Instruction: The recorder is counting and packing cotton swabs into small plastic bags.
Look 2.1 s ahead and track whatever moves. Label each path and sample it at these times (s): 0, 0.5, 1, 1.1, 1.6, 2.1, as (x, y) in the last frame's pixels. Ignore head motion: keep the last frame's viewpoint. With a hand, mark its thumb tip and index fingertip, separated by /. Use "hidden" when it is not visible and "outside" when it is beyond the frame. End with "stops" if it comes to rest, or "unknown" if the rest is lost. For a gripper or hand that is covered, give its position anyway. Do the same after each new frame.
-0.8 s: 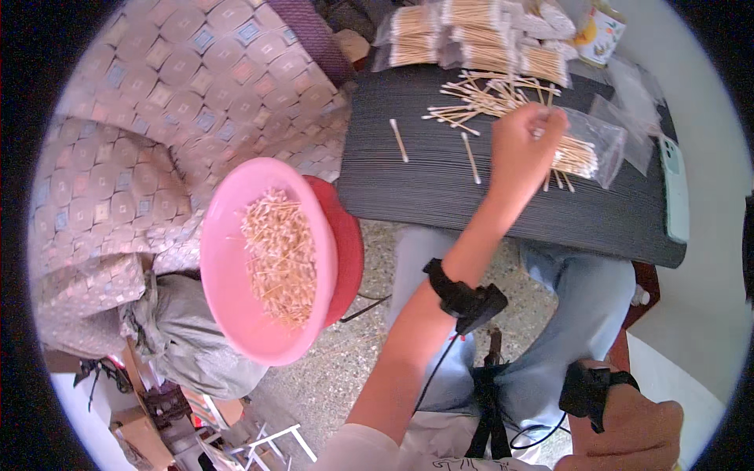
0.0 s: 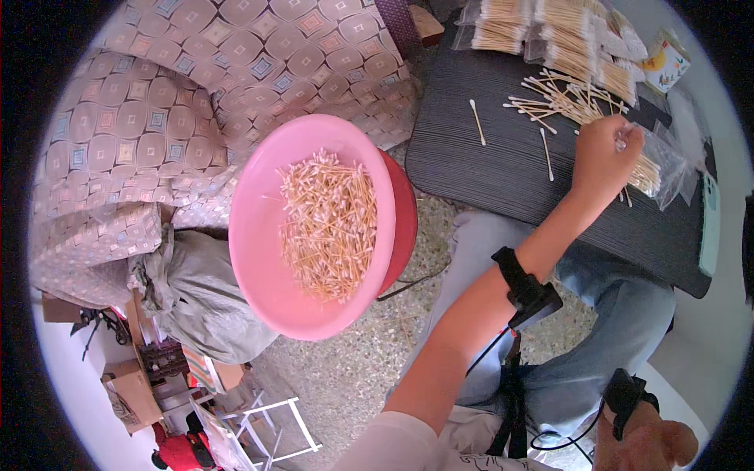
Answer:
left hand: (643, 135)/(636, 138) (640, 139)/(632, 140) (633, 137)/(631, 139) (633, 136)/(630, 139) (625, 121)/(631, 135) (631, 128)/(634, 143)
right hand: outside outside (679, 261)/(658, 260) (696, 171)/(685, 170) (679, 161)/(651, 153) (664, 151)/(639, 143)

